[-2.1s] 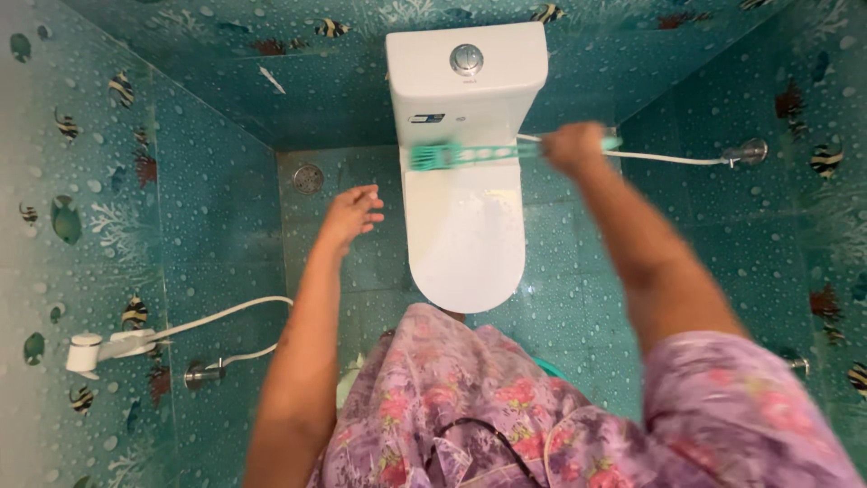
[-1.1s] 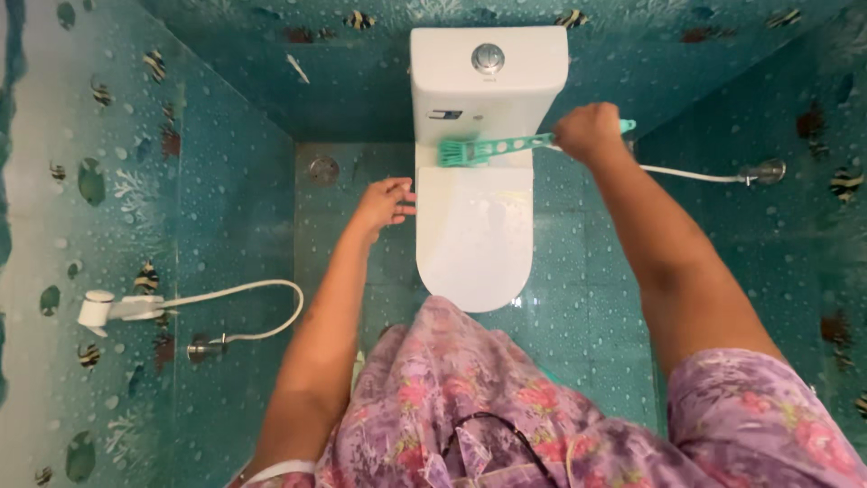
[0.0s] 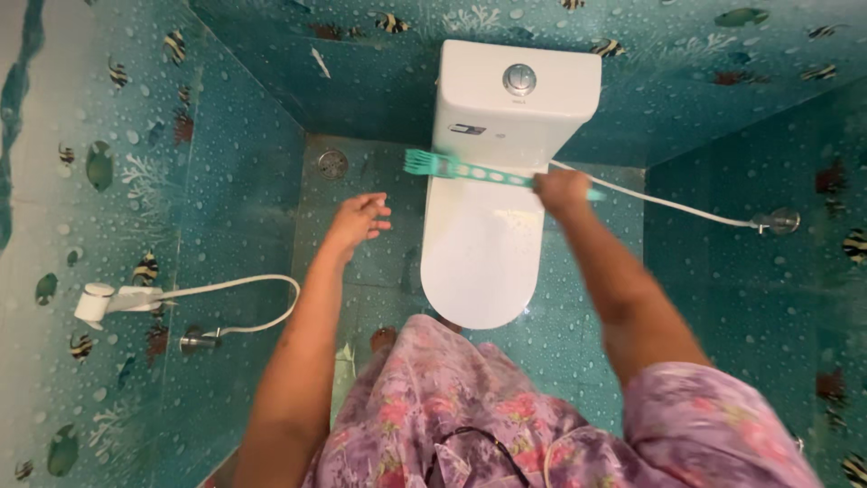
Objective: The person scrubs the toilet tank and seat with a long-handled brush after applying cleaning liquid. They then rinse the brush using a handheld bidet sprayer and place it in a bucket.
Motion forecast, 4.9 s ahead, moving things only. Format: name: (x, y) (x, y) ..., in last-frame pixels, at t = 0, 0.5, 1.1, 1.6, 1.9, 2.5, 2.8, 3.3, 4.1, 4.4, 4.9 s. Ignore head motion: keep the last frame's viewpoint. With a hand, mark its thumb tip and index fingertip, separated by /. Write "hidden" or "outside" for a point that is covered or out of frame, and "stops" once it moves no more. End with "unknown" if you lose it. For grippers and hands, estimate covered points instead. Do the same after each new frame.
teal long-handled toilet brush: (501, 178) (514, 176) (507, 177) (591, 173) (502, 186) (610, 179) (565, 183) (476, 177) (450, 172) (424, 151) (460, 157)
left hand: (376, 203)/(382, 199) (386, 192)/(390, 187) (407, 184)/(412, 181) (412, 185)/(417, 182) (444, 176)/(448, 175) (421, 175)/(425, 172) (485, 171)/(485, 176) (459, 180)/(464, 185) (416, 185)/(425, 178) (392, 164)/(404, 144) (417, 173)/(429, 152)
right hand: (540, 186)/(549, 188) (561, 186)/(572, 186) (552, 186)/(558, 188) (622, 185)/(624, 186) (543, 204)/(545, 201) (633, 195)/(637, 195) (587, 194)/(591, 194) (472, 198)/(477, 189) (476, 358)/(472, 356) (501, 348)/(508, 334) (555, 247)/(566, 230)

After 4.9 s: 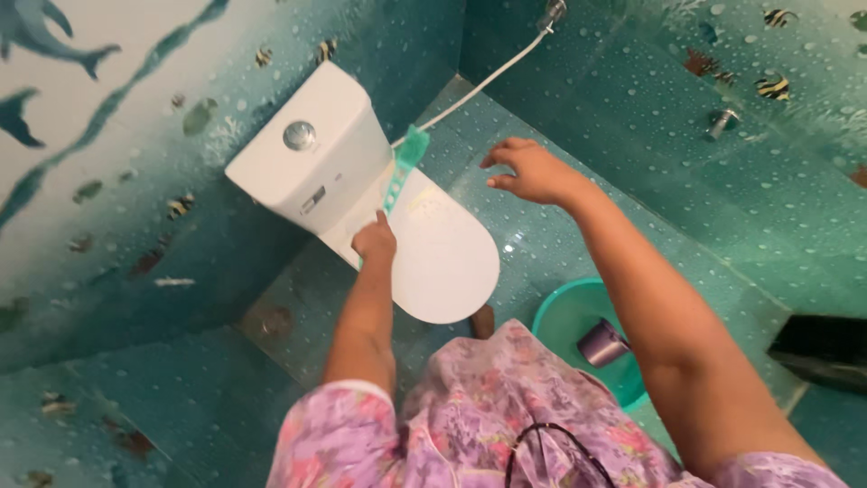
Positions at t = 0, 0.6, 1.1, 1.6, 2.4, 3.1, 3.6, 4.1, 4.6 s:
teal long-handled toilet brush: (393, 195) (385, 199) (314, 257) (324, 275) (310, 266) (285, 280) (358, 230) (385, 204) (272, 343)
left hand: (376, 235)/(370, 214) (366, 243)/(362, 216) (295, 293)/(298, 272) (310, 301)/(309, 285) (291, 298)/(292, 273) (262, 311)/(269, 293) (343, 265)/(340, 261) (371, 246)/(367, 238) (307, 360)/(301, 360)
right hand: (496, 186)/(491, 168) (511, 217)/(505, 203) (507, 221)/(502, 211) (495, 217)/(491, 208) (496, 211)/(492, 203) (525, 218)/(521, 209) (503, 220)/(498, 211) (464, 236)/(460, 229) (516, 229)/(514, 220)

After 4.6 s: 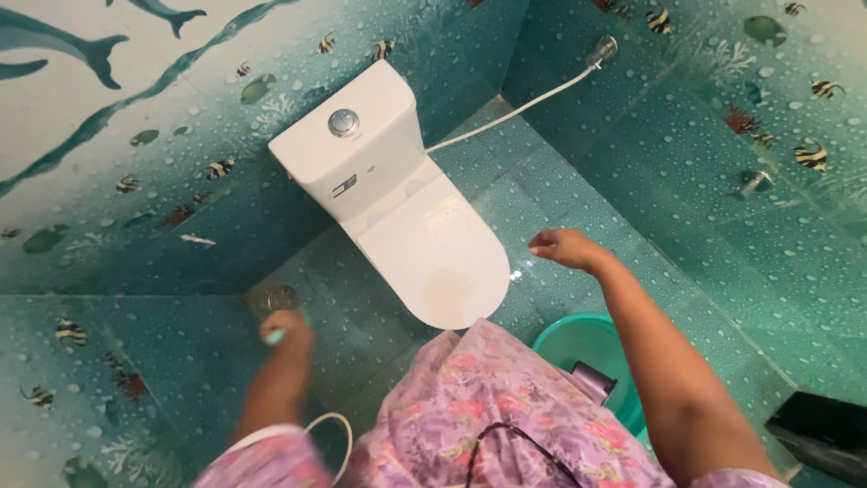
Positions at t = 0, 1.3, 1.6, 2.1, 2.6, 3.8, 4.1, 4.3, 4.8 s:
teal long-handled toilet brush: (275, 331) (422, 204) (332, 219) (391, 167) (417, 156) (548, 81) (562, 54) (559, 67) (429, 137)
left hand: (306, 354)/(299, 353) (365, 261)/(373, 254) (281, 293)/(295, 285) (301, 337)/(308, 327) (297, 320)/(304, 310) (366, 287)/(364, 280) (369, 286)/(366, 278) (373, 284)/(370, 276) (381, 280)/(379, 273)
right hand: (535, 255)/(533, 247) (399, 216)/(395, 223) (309, 202)/(309, 206) (358, 161)/(354, 163) (384, 169)/(384, 173) (575, 77)/(543, 67) (586, 46)/(584, 37) (581, 59)/(566, 50) (459, 120)/(451, 110)

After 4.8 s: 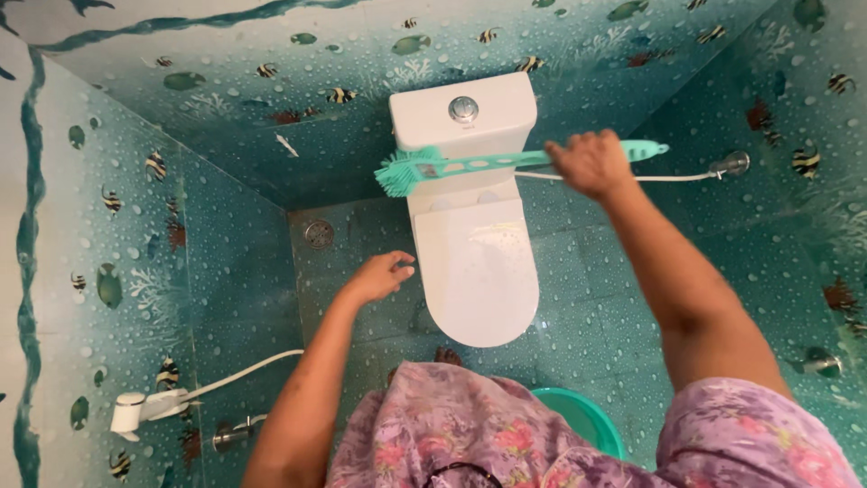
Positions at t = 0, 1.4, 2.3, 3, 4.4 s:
teal long-handled toilet brush: (522, 159) (350, 289) (394, 326) (371, 322) (495, 311)
white handheld bidet sprayer: (144, 409) (144, 409) (304, 381) (404, 267) (427, 248)
left hand: (409, 271)/(409, 261) (243, 344)/(216, 362) (342, 358)/(328, 330) (408, 266)/(413, 253) (428, 242)/(426, 226)
right hand: (560, 159)/(555, 143) (360, 283)/(363, 281) (376, 346)/(369, 319) (381, 347)/(385, 323) (508, 339)/(505, 313)

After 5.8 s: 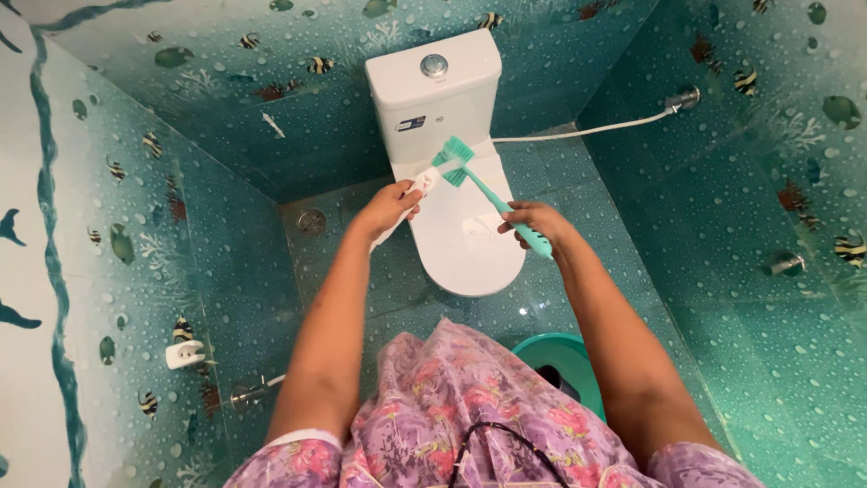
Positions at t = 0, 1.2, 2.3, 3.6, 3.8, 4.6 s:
teal long-handled toilet brush: (493, 198) (503, 223) (505, 242) (435, 152) (489, 142) (549, 127)
white handheld bidet sprayer: (417, 188) (374, 223) (380, 222) (354, 240) (359, 231) (368, 221)
left hand: (418, 192)/(420, 194) (382, 228)/(373, 227) (400, 235)/(381, 220) (365, 239)/(352, 237) (368, 232)/(355, 227) (377, 221)/(364, 218)
right hand: (507, 217)/(511, 206) (511, 283)/(517, 259) (518, 296)/(520, 295) (467, 151)/(449, 143) (521, 139)/(506, 133) (573, 125)/(553, 120)

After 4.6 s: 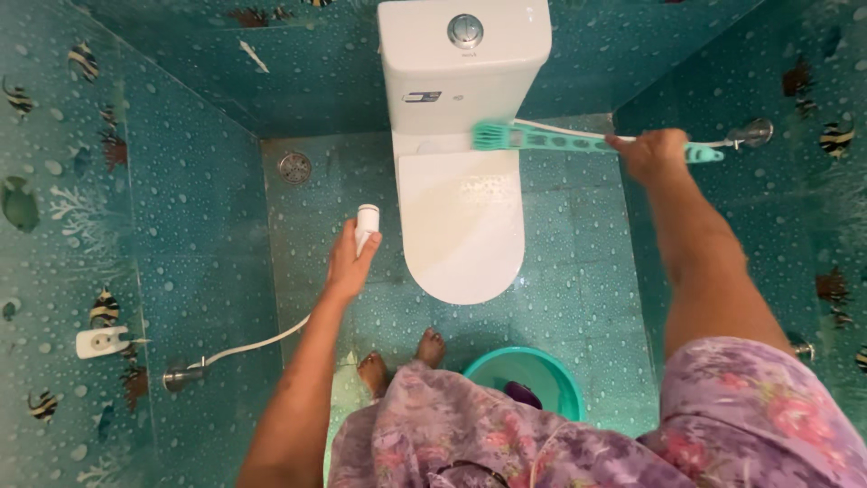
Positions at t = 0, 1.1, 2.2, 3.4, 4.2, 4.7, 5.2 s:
teal long-handled toilet brush: (593, 144) (482, 150) (532, 231) (454, 319) (448, 322) (454, 264) (506, 290)
white handheld bidet sprayer: (366, 229) (406, 206) (396, 228) (392, 334) (389, 353) (377, 326) (397, 322)
left hand: (376, 234)/(361, 221) (420, 211)/(405, 200) (405, 235)/(392, 229) (397, 346)/(393, 324) (392, 364)/(390, 346) (383, 342)/(377, 325) (402, 337)/(396, 309)
right hand: (622, 151)/(600, 136) (523, 157)/(511, 148) (540, 291)/(548, 268) (465, 378)/(478, 352) (466, 377)/(477, 349) (471, 320)/(475, 294) (490, 330)/(508, 307)

